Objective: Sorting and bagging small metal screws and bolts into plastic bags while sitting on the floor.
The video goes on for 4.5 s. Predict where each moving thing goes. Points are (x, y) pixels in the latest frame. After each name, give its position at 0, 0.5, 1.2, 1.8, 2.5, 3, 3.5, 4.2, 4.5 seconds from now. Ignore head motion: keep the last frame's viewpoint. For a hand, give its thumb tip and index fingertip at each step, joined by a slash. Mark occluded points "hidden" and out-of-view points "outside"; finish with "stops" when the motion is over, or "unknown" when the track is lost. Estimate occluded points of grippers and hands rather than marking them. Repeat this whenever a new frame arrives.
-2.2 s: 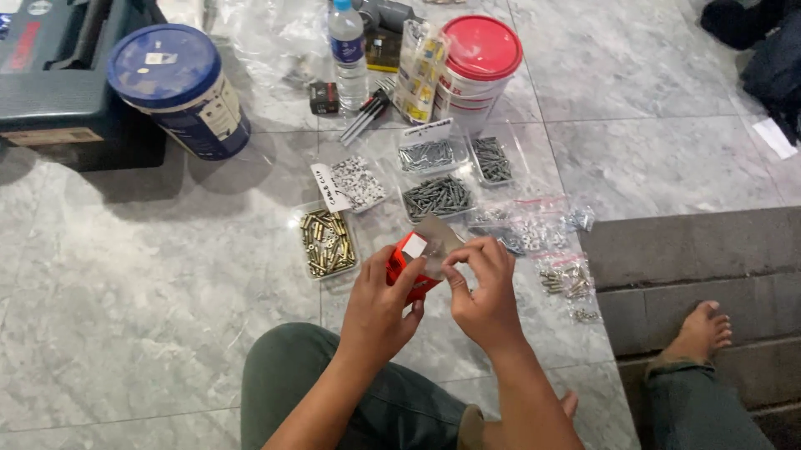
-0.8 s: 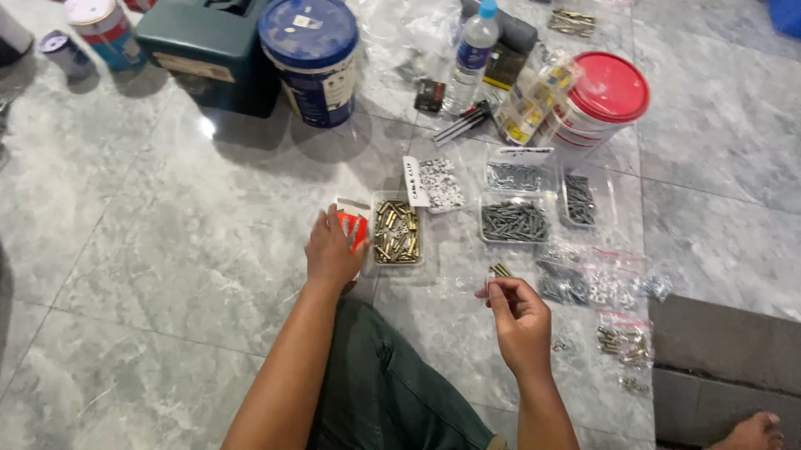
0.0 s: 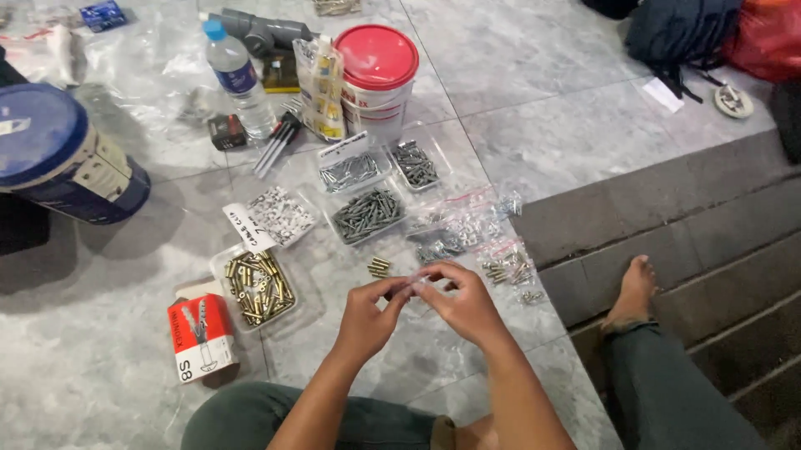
small clear zip bag: (412, 285) (401, 270) (398, 278) (398, 266) (399, 287) (398, 288) (382, 279) (387, 288) (350, 267)
left hand: (414, 290)/(417, 283) (384, 271)/(381, 264) (386, 275)/(377, 256) (357, 263)/(350, 256) (400, 286)/(399, 283) (397, 290)/(395, 294) (357, 261)/(354, 253) (389, 306)/(386, 270) (364, 273)/(360, 247)
right hand: (415, 287)/(414, 275) (413, 274)/(416, 274) (405, 280)/(408, 278) (435, 269)/(434, 269) (397, 290)/(400, 285) (410, 286)/(398, 285) (402, 306)/(392, 271) (408, 292)/(392, 275) (392, 281)/(384, 262)

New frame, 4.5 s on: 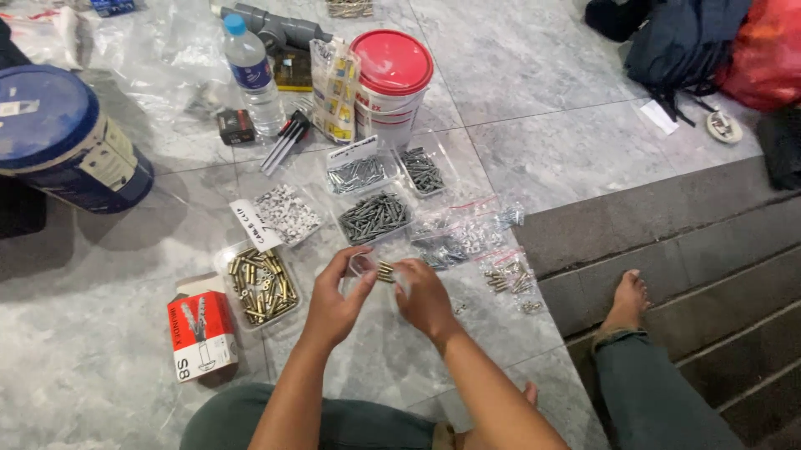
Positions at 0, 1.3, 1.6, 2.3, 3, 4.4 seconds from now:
small clear zip bag: (360, 267) (358, 266) (374, 276) (368, 270) stops
brass anchor bolt: hidden (387, 289) (415, 259) hidden hidden hidden
brass anchor bolt: hidden hidden hidden (385, 294) (402, 278) (407, 257)
left hand: (375, 274)/(371, 249) (370, 269)/(372, 248) (395, 281)/(388, 256) (356, 262)/(380, 250) (366, 265)/(382, 250) (361, 264)/(389, 252)
right hand: (395, 285)/(387, 265) (397, 288)/(397, 286) (420, 258)/(418, 258) (388, 309)/(391, 301) (408, 287)/(405, 279) (407, 265)/(405, 256)

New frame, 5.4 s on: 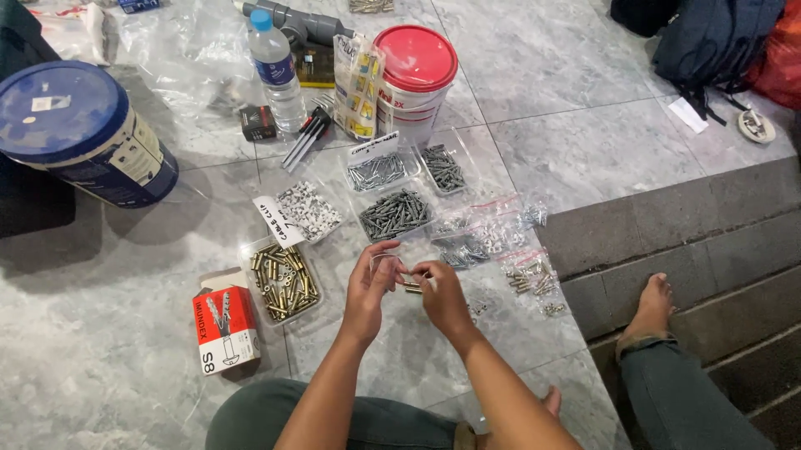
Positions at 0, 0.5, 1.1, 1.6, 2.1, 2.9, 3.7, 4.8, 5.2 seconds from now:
small clear zip bag: (384, 266) (404, 280) (393, 278) (394, 278) (375, 275) (378, 273) (396, 293) (398, 280) (412, 294)
pair of brass anchor bolts: (412, 288) (412, 288) (412, 288) (412, 288) (412, 288) (416, 294) (447, 274) (462, 276) (427, 284)
left hand: (385, 260)/(397, 243) (425, 282)/(422, 254) (401, 269)/(421, 258) (402, 273)/(419, 261) (384, 263)/(401, 253) (387, 262)/(404, 253) (409, 281)/(435, 279) (406, 278)/(421, 263) (435, 299)/(438, 273)
right hand: (414, 273)/(413, 274) (426, 265)/(422, 267) (668, 275)/(670, 286) (481, 324)/(475, 319) (429, 267)/(426, 263) (415, 295)/(416, 289) (437, 277)/(434, 261) (458, 279)/(456, 274) (444, 280)/(441, 281)

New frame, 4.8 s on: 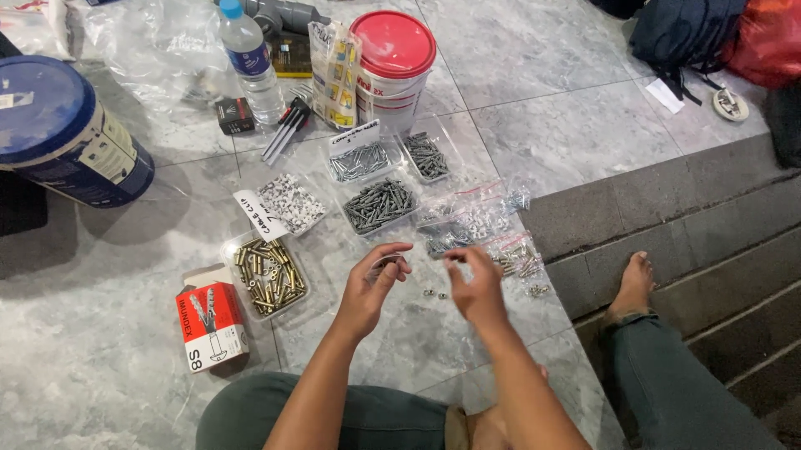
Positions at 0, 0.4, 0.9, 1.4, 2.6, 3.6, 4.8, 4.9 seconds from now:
small clear zip bag: (387, 265) (402, 278) (403, 294) (423, 290) (428, 277) (422, 282) (431, 287) (435, 287)
pair of brass anchor bolts: (451, 259) (415, 267) hidden hidden hidden hidden hidden hidden
left hand: (394, 262)/(409, 248) (424, 282)/(426, 256) (434, 323)/(433, 260) (421, 281)/(424, 273) (416, 274)/(418, 270) (405, 270)/(408, 270) (416, 282)/(416, 288) (422, 284)/(421, 286)
right hand: (447, 262)/(445, 257) (433, 262)/(429, 263) (424, 291)/(418, 292) (436, 281)/(434, 277) (440, 273)/(441, 275) (436, 271)/(437, 273) (436, 279)/(430, 286) (437, 278)/(430, 282)

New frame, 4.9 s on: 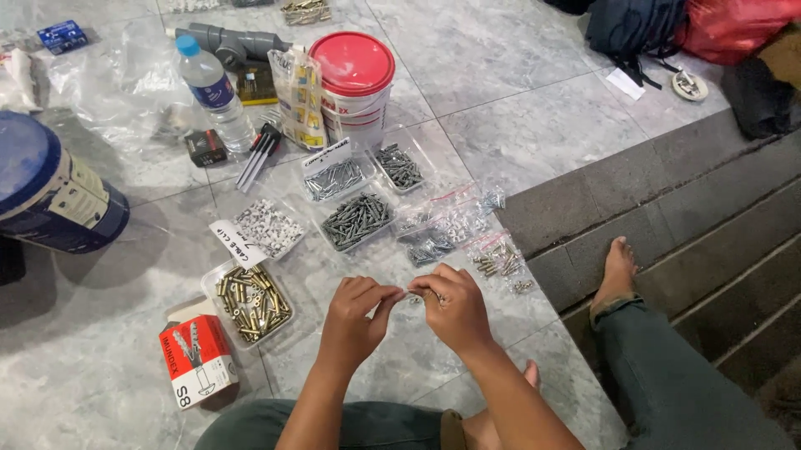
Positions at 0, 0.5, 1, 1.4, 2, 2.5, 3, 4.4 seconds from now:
small clear zip bag: (411, 295) (408, 298) (487, 281) (505, 286) (495, 267) (499, 275) (504, 282) (504, 282)
left hand: (400, 293)/(400, 295) (397, 290)/(397, 296) (396, 285)/(394, 272) (404, 286)/(403, 277) (398, 329)/(400, 314) outside outside (213, 282)/(160, 283)
right hand: (415, 285)/(409, 290) (404, 302)/(399, 290) (485, 274)/(486, 272) (502, 281)/(511, 272) (487, 264)/(486, 263) (486, 436)/(463, 373) unknown

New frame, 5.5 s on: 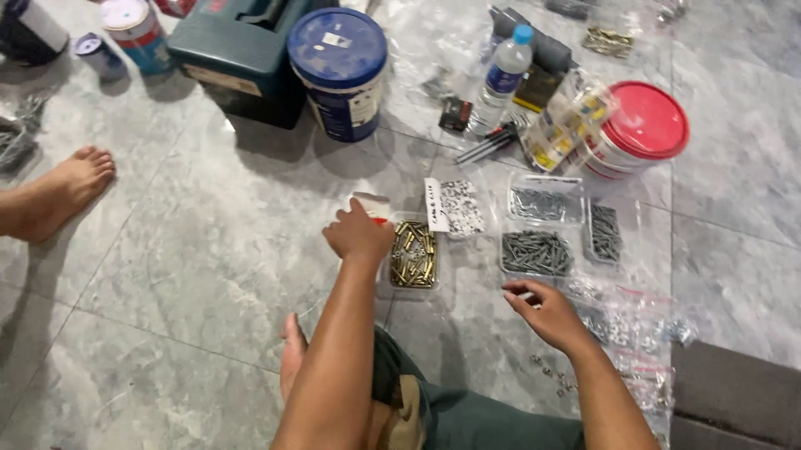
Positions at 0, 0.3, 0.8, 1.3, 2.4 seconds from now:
red and white cardboard box: (373, 217) (404, 197) (546, 263) (554, 285) (551, 294)
small clear zip bag: hidden hidden hidden (571, 287) (593, 278)
left hand: (388, 222)/(353, 204) (411, 210)/(379, 175) (534, 285)/(553, 234) (542, 305)/(568, 265) (552, 311)/(569, 268)
right hand: (508, 295)/(503, 287) (513, 295)/(509, 285) (578, 282)/(577, 268) (565, 290)/(563, 281) (619, 279)/(613, 271)

